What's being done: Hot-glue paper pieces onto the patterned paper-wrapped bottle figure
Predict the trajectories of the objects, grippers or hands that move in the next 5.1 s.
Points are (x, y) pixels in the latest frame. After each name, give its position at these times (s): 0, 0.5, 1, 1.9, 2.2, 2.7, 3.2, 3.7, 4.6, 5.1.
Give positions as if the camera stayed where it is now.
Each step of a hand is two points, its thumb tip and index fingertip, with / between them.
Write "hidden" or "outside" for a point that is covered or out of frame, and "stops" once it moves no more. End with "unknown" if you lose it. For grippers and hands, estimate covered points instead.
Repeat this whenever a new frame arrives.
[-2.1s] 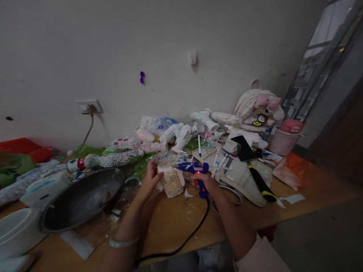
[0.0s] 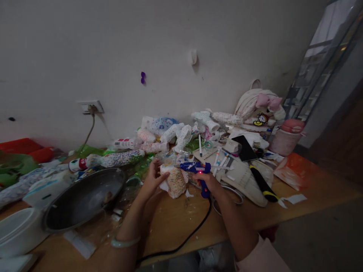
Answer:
left hand: (169, 171)/(160, 161) (170, 171)/(166, 167) (163, 177)/(169, 168) (174, 191)/(177, 174) (175, 190)/(175, 170) (175, 188)/(172, 166) (175, 188)/(173, 168) stops

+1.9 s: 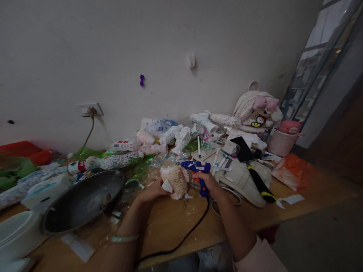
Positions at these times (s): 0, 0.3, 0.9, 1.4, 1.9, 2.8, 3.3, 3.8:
left hand: (173, 193)/(176, 175) (173, 191)/(174, 171) (174, 189)/(171, 168) (174, 189)/(172, 169) stops

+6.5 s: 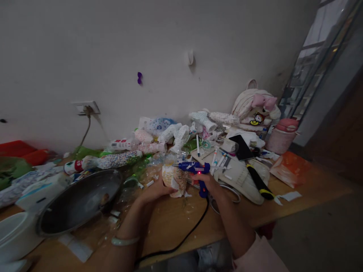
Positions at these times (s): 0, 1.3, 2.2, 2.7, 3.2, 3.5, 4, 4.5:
beige patterned paper-wrapped bottle figure: (174, 180) (173, 180) (172, 178) (169, 167) stops
left hand: (177, 189)/(177, 174) (172, 191)/(173, 179) (176, 193)/(180, 176) (175, 178)/(164, 166) (172, 174)/(158, 167) (175, 175)/(161, 167) stops
right hand: (194, 176)/(195, 181) (192, 177)/(193, 180) (194, 172)/(193, 172) (194, 170)/(193, 172) (192, 172)/(191, 173) (192, 173)/(190, 173) (192, 174)/(190, 176) (192, 174)/(194, 180)

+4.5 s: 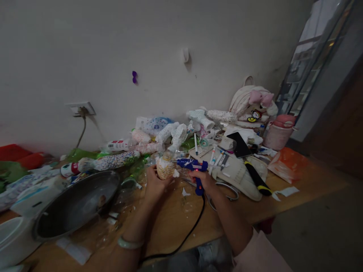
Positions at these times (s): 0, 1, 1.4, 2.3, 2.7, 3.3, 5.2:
left hand: (173, 175)/(159, 166) (169, 173)/(155, 163) (170, 174)/(160, 163) (173, 175)/(165, 162) (173, 176)/(164, 164) (174, 175)/(168, 161) (175, 174)/(169, 161)

